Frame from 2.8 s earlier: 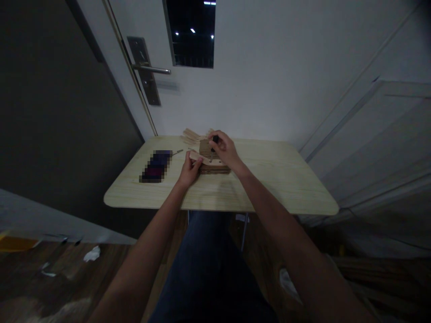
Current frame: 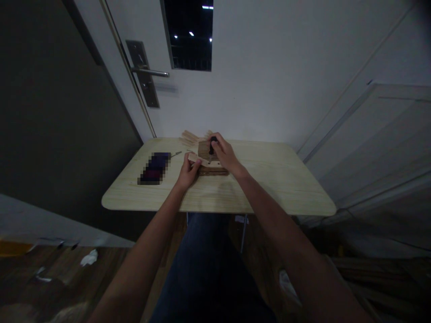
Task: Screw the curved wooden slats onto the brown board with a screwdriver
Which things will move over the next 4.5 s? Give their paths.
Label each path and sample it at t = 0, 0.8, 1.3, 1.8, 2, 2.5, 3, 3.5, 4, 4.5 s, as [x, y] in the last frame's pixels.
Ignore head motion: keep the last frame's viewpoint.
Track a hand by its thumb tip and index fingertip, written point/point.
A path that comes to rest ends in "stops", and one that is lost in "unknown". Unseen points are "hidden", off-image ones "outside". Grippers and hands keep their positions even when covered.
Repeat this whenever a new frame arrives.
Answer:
right hand: [211, 141]/[208, 143] [211, 142]/[207, 141] [204, 147]/[205, 141] [208, 145]/[206, 138] [204, 146]/[206, 142] [206, 145]/[205, 141] stops

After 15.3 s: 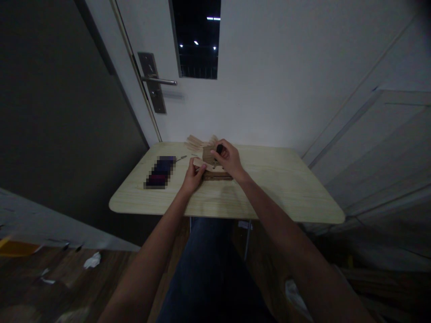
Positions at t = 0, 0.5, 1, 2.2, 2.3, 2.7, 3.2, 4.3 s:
black-handled screwdriver: [218, 153] [217, 154] [217, 154] [216, 153] [216, 152] [215, 153] [212, 153] [217, 139]
brown board with curved wooden slats attached: [215, 164] [216, 164] [216, 164] [216, 164] [216, 164] [217, 166] [225, 171] [229, 166]
left hand: [206, 165]/[201, 162] [206, 165]/[201, 162] [206, 165]/[201, 162] [215, 176]/[199, 157] [215, 176]/[200, 157] [214, 178]/[199, 159] [203, 167]/[200, 159] [217, 168]/[218, 153]
right hand: [210, 152]/[214, 150] [215, 150]/[208, 144] [208, 153]/[213, 150] [215, 146]/[209, 145] [216, 145]/[208, 143] [212, 147]/[206, 145] [207, 151]/[207, 148] [211, 138]/[212, 136]

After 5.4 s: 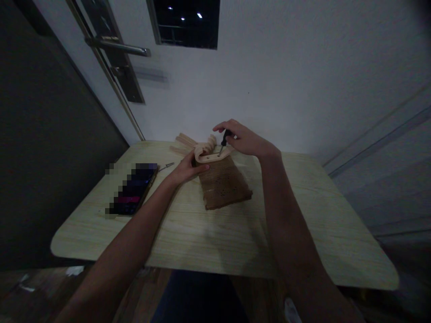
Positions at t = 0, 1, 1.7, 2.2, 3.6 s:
left hand: [210, 167]/[207, 152] [209, 163]/[205, 143] stops
right hand: [227, 139]/[214, 135] [218, 131]/[220, 128] [217, 133]/[219, 132] [220, 132]/[218, 131] [226, 133]/[213, 128]

